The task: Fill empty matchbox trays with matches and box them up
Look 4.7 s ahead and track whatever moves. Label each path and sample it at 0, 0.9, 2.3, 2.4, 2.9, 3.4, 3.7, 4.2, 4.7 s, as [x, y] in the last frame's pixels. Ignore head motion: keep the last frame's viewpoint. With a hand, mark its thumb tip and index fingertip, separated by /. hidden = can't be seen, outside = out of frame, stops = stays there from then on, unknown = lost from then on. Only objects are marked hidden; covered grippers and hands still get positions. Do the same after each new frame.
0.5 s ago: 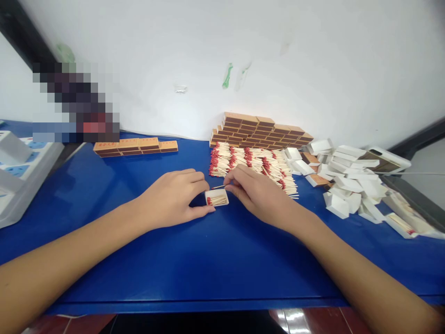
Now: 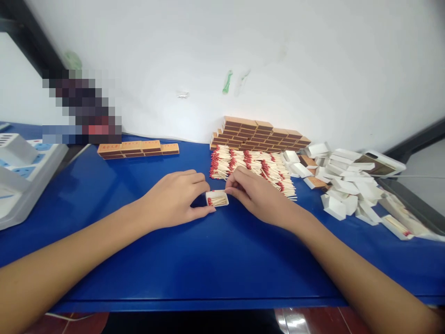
red-tipped matchstick: hidden hidden hidden hidden [217, 181] [216, 182] [216, 184] [216, 194] [216, 197]
right hand: [228, 189]/[231, 194] [232, 180]/[232, 184] [227, 183]/[227, 183] [226, 182]/[226, 182] [224, 181]/[225, 186] [221, 182]/[221, 182] [220, 182]/[220, 186] [224, 191]/[225, 194] [225, 192]/[226, 196]

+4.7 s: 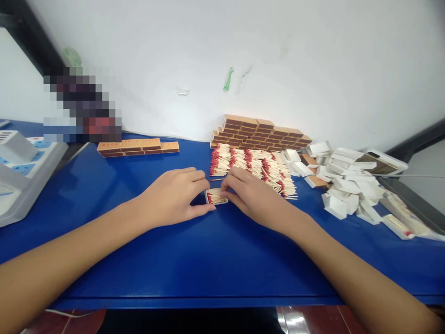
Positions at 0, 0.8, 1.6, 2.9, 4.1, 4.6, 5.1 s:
right hand: [225, 191]/[226, 195] [224, 180]/[219, 179] [229, 179]/[232, 183] [226, 182]/[227, 186] [243, 177]/[241, 178] [243, 175]/[239, 176] [241, 175]/[244, 180]

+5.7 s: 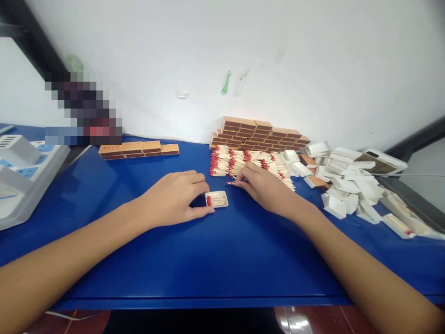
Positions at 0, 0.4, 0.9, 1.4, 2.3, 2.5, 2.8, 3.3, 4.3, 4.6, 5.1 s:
red-tipped matchstick: [232, 184] [218, 196] [217, 199] hidden hidden hidden hidden hidden hidden hidden hidden
red-tipped matchstick: hidden hidden hidden [235, 182] [220, 189] [218, 194] [217, 197] hidden hidden hidden hidden
red-tipped matchstick: hidden hidden hidden hidden hidden hidden hidden [235, 179] [235, 182] [236, 181] [223, 189]
right hand: [238, 181]/[240, 186] [225, 194]/[225, 196] [224, 196]/[223, 198] [238, 182]/[240, 182] [229, 188]/[233, 193] [224, 194]/[226, 198] [225, 193]/[227, 196] [242, 178]/[237, 179] [240, 180]/[240, 184] [240, 179]/[240, 183] [230, 188]/[231, 192]

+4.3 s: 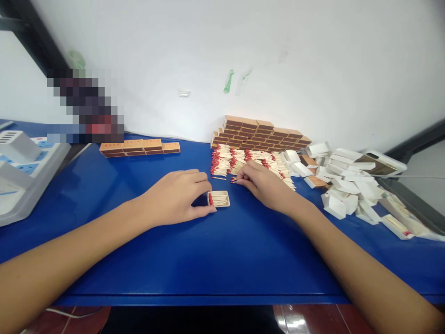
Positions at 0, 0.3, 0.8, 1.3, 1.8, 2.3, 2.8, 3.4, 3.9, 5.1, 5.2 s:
red-tipped matchstick: [236, 181] [237, 181] [224, 188] [217, 197] hidden hidden hidden hidden hidden hidden hidden
red-tipped matchstick: hidden hidden hidden hidden hidden [238, 184] [237, 181] [235, 183] [218, 195] hidden hidden
right hand: [241, 179]/[240, 183] [241, 178]/[240, 182] [231, 187]/[232, 191] [223, 194]/[223, 197] [226, 180]/[225, 181] [240, 181]/[243, 186] [245, 179]/[245, 183] [242, 179]/[242, 184] [225, 193]/[224, 196] [238, 179]/[236, 181] [239, 179]/[238, 181]

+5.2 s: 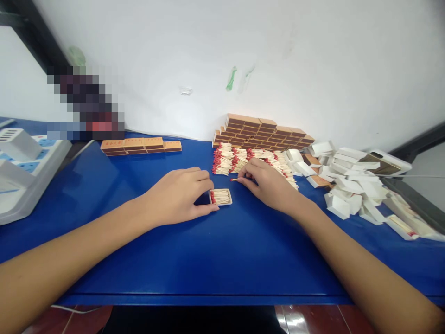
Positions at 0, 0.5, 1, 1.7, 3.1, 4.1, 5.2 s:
red-tipped matchstick: [236, 179] [233, 182] [228, 187] [228, 188] hidden hidden hidden
red-tipped matchstick: hidden hidden hidden hidden [238, 173] [235, 175] [218, 193]
right hand: [241, 178]/[240, 181] [240, 178]/[239, 183] [237, 182]/[236, 183] [235, 185]/[238, 190] [243, 177]/[245, 178] [241, 173]/[240, 176] [228, 194]/[226, 199]

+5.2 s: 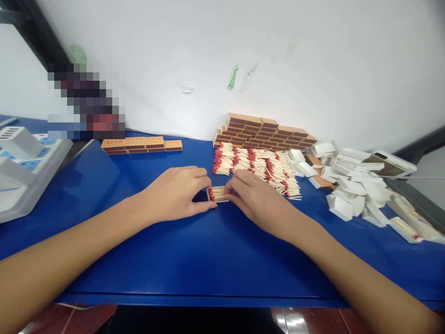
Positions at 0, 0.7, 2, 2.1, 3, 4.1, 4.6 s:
red-tipped matchstick: hidden hidden [239, 177] [239, 178] [220, 191] [218, 195] hidden
right hand: [228, 195]/[227, 200] [228, 196]/[227, 200] [243, 176]/[241, 177] [242, 176]/[241, 177] [228, 192]/[229, 196] [230, 197]/[228, 202] [222, 198]/[223, 198]

